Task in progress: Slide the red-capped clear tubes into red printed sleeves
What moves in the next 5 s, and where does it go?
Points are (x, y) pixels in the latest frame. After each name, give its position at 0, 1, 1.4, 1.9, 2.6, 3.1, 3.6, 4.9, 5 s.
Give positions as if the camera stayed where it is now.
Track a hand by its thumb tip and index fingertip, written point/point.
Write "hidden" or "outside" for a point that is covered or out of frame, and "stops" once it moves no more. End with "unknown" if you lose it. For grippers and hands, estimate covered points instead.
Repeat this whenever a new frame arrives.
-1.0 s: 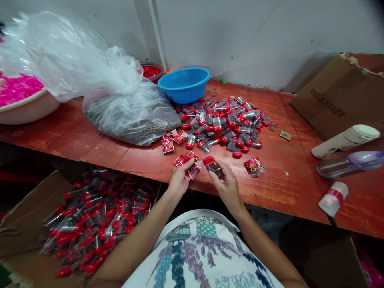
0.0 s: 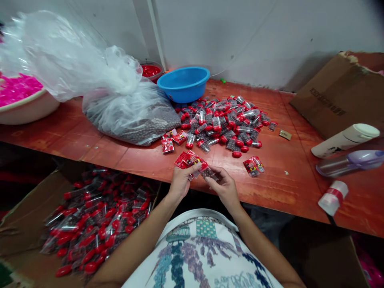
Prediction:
red-capped clear tube: (206, 170) (207, 173) (208, 173) (208, 172) (209, 172) (209, 171) (208, 169) (250, 166) (250, 166)
red printed sleeve: (201, 166) (200, 167) (201, 168) (200, 166) (202, 166) (203, 167) (204, 165) (250, 165) (250, 165)
left hand: (201, 164)/(197, 160) (202, 166)/(197, 155) (204, 170)/(200, 155) (203, 168)/(197, 158) (205, 170)/(199, 157) (207, 169)/(202, 166) (205, 171)/(202, 164) (202, 165)/(200, 163) (199, 163)/(196, 159)
right hand: (208, 179)/(209, 168) (209, 180)/(208, 169) (208, 181)/(207, 169) (209, 180)/(206, 170) (210, 179)/(209, 169) (208, 178)/(207, 169) (207, 176)/(212, 166) (207, 166)/(203, 157) (206, 164)/(200, 156)

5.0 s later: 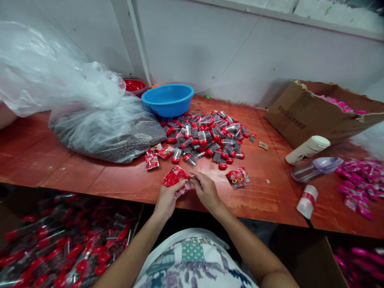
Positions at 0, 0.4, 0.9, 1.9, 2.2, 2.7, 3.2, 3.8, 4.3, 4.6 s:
stack of red printed sleeves: (175, 178) (168, 180) (168, 181) (168, 177) (168, 179) (170, 177) (173, 179) (176, 181) stops
red-capped clear tube: (190, 160) (189, 163) (189, 179) (187, 187) (187, 186) (188, 187) (191, 188) (189, 187) (225, 174) (223, 182)
red printed sleeve: hidden hidden hidden (182, 182) (183, 182) (183, 181) (183, 180) (187, 183) (224, 173) (223, 181)
left hand: (186, 181)/(183, 176) (175, 176)/(172, 174) (176, 174)/(173, 173) (183, 180)/(178, 169) (182, 179)/(178, 170) (183, 181)/(179, 175) (188, 185)/(185, 180) (191, 188)/(188, 182) (183, 186)/(180, 180) (182, 183)/(179, 179)
right hand: (193, 181)/(187, 173) (191, 167)/(190, 162) (194, 184)/(191, 177) (194, 191)/(190, 182) (195, 191)/(191, 182) (195, 194)/(189, 184) (196, 189)/(194, 181) (195, 186)/(194, 177) (231, 178)/(232, 176) (198, 184)/(196, 176)

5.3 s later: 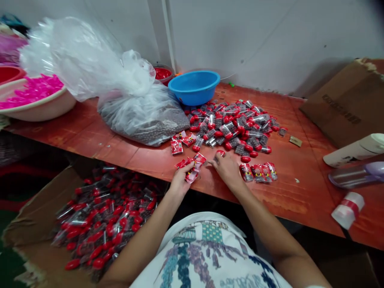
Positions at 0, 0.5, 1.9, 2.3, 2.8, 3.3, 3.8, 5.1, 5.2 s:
stack of red printed sleeves: (191, 166) (192, 166) (192, 163) (193, 163) (195, 164) (197, 162) (199, 163) (201, 164) (202, 165)
red-capped clear tube: (220, 156) (213, 168) (210, 171) (207, 169) (211, 171) (210, 168) (211, 169) (211, 171) (213, 172)
red printed sleeve: hidden hidden (203, 162) (203, 161) (203, 163) (206, 162) (207, 164) (208, 168) (210, 169)
left hand: (194, 163)/(192, 161) (196, 162)/(196, 160) (206, 167)/(199, 157) (205, 166)/(200, 158) (208, 168)/(205, 164) (210, 167)/(207, 163) (210, 168)/(206, 168) (215, 173)/(210, 175) (214, 171)/(211, 172)
right hand: (211, 161)/(217, 158) (212, 176)/(214, 162) (215, 177)/(211, 166) (218, 179)/(209, 167) (214, 175)/(215, 165) (215, 173)/(216, 165) (214, 174)/(215, 166) (212, 179)/(213, 169) (216, 177)/(217, 169)

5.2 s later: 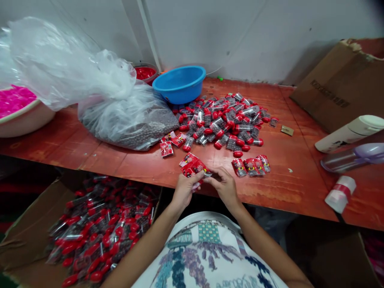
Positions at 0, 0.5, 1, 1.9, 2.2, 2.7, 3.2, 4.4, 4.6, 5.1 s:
stack of red printed sleeves: (191, 166) (193, 168) (189, 168) (184, 168) (182, 168) (179, 167) (183, 163) (191, 170) (193, 170) (180, 168)
red-capped clear tube: (204, 172) (233, 170) stops
red-capped clear tube: hidden hidden (234, 141) (204, 167) (206, 166) (202, 169) (203, 171) (255, 164) (253, 167) (253, 167)
red printed sleeve: (201, 169) (232, 169) stops
red printed sleeve: hidden hidden hidden hidden hidden (193, 164) (194, 161) (254, 164) stops
left hand: (203, 172)/(201, 172) (203, 169)/(200, 165) (197, 165)/(194, 162) (190, 163)/(188, 161) (190, 162)/(187, 160) (189, 163)/(186, 160) (195, 169)/(192, 160) (199, 172)/(196, 163) (201, 171)/(197, 161) (186, 164)/(183, 164)
right hand: (207, 178)/(207, 169) (209, 173)/(209, 162) (230, 142)/(232, 140) (205, 173)/(204, 162) (206, 171)/(207, 160) (202, 176)/(203, 166) (203, 177)/(202, 168) (252, 161)/(255, 159) (227, 167)/(227, 160) (208, 153)/(203, 149)

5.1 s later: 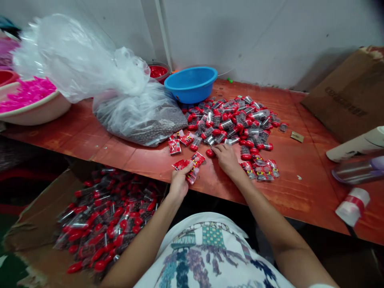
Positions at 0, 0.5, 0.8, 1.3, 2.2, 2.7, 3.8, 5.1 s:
stack of red printed sleeves: (189, 166) (190, 166) (190, 166) (192, 164) (199, 162) (196, 164) (200, 164) (204, 167)
red-capped clear tube: (214, 153) (206, 175) (207, 174) (209, 172) (215, 172) (215, 175) (219, 172) (261, 161)
red printed sleeve: hidden (201, 163) (202, 162) (205, 162) (212, 166) (209, 165) (214, 168) (260, 160)
left hand: (194, 162)/(191, 163) (192, 157)/(190, 160) (195, 158)/(192, 160) (204, 167)/(200, 163) (210, 168)/(206, 164) (209, 171)/(205, 164) (211, 174)/(205, 167) (215, 169)/(210, 159)
right hand: (216, 153)/(211, 149) (210, 175)/(205, 172) (210, 174)/(205, 170) (212, 174)/(208, 168) (220, 172)/(215, 168) (220, 174)/(215, 169) (216, 172)/(214, 164) (258, 163)/(252, 156)

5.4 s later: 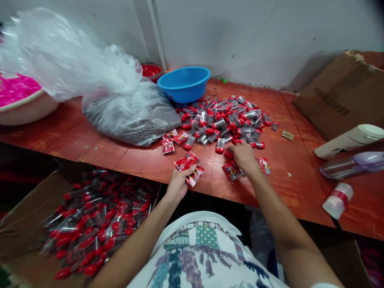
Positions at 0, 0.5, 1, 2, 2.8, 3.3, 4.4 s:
red-capped clear tube: (230, 154) (212, 164) (206, 171) (205, 175) (204, 178) (205, 176) (204, 174)
left hand: (198, 166)/(195, 162) (191, 162)/(188, 162) (192, 159)/(189, 161) (200, 169)/(195, 161) (199, 171)/(191, 165) (198, 173)/(193, 168) (197, 170)/(195, 171)
right hand: (231, 150)/(229, 150) (214, 164)/(211, 158) (205, 177)/(204, 165) (204, 181)/(202, 168) (204, 184)/(200, 170) (204, 181)/(203, 173) (207, 176)/(208, 174)

